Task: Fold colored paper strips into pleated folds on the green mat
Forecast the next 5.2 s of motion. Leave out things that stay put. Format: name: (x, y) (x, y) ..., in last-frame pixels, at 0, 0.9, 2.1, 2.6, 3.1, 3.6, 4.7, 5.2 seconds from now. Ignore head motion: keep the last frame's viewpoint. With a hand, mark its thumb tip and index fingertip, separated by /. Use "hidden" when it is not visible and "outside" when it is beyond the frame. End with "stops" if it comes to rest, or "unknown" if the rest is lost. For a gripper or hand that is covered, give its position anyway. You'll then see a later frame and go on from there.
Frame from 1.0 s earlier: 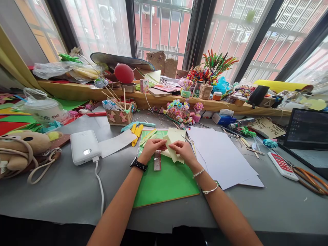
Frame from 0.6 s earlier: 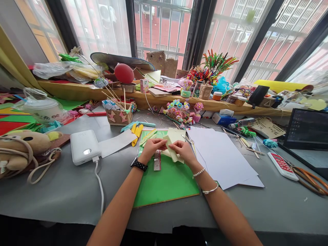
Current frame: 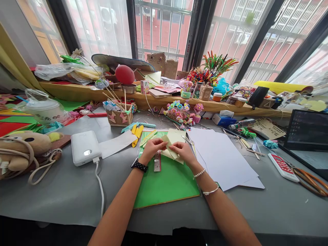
right hand: (169, 146)/(170, 150) (180, 141)/(179, 143) (181, 140)/(180, 141) (175, 144)/(174, 145) (180, 141)/(178, 142) (181, 140)/(180, 138) (173, 147)/(172, 147) (186, 139)/(184, 140)

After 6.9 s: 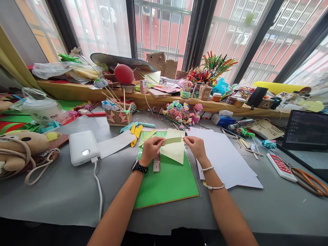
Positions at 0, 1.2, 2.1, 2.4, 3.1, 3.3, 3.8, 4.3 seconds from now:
small pale yellow-green folded paper: (172, 141) (171, 143) (173, 140) (175, 140) (173, 141) (174, 144) (172, 150) (169, 153)
left hand: (164, 140)/(165, 141) (166, 141)/(166, 142) (167, 141)/(168, 141) (172, 148)/(171, 143) (171, 146)/(173, 147) (170, 146)/(169, 151) (171, 147)/(164, 154) (169, 143)/(169, 147)
right hand: (185, 138)/(182, 140) (177, 142)/(174, 143) (174, 143)/(172, 137) (175, 142)/(173, 140) (178, 139)/(174, 140) (177, 140)/(173, 142) (176, 142)/(174, 139) (173, 143)/(170, 139)

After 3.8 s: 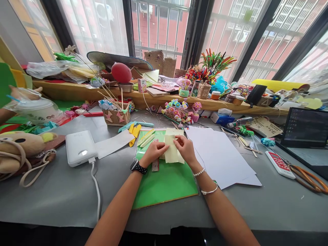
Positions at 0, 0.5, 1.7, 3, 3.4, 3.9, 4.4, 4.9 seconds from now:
small pale yellow-green folded paper: (171, 149) (168, 152) (166, 152) (166, 155) stops
left hand: (170, 146)/(163, 153) (167, 142)/(167, 146) (166, 140)/(164, 146) (170, 147)/(170, 150) stops
right hand: (174, 141)/(173, 139) (172, 143)/(169, 139) (171, 145)/(165, 141) (171, 145)/(173, 148) (172, 145)/(172, 146) (171, 144)/(171, 146) (172, 142)/(172, 146) (170, 144)/(173, 150)

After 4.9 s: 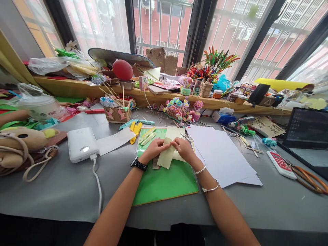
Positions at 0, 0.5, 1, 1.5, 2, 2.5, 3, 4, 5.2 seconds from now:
small pale yellow-green folded paper: (166, 154) (166, 155) (167, 149) (164, 134) (166, 131) stops
left hand: (171, 145)/(170, 149) (172, 147)/(172, 148) (170, 143)/(169, 145) (169, 141)/(168, 142) (166, 138)/(166, 139) (167, 139)/(166, 138) (169, 141)/(166, 135) (171, 144)/(168, 137) (171, 144)/(165, 137)
right hand: (171, 142)/(174, 148) (172, 142)/(173, 145) (175, 138)/(176, 142) (173, 139)/(174, 141) (175, 138)/(174, 140) (169, 146)/(166, 144) (171, 142)/(171, 143) (171, 142)/(172, 136) (170, 141)/(170, 144)

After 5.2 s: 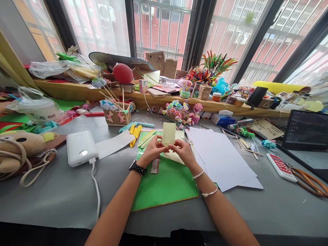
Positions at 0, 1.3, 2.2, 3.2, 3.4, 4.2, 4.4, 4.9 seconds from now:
small pale yellow-green folded paper: (169, 135) (170, 136) (169, 153) (168, 155) (165, 153) stops
left hand: (171, 147)/(165, 140) (172, 151)/(170, 141) (171, 146)/(171, 150) stops

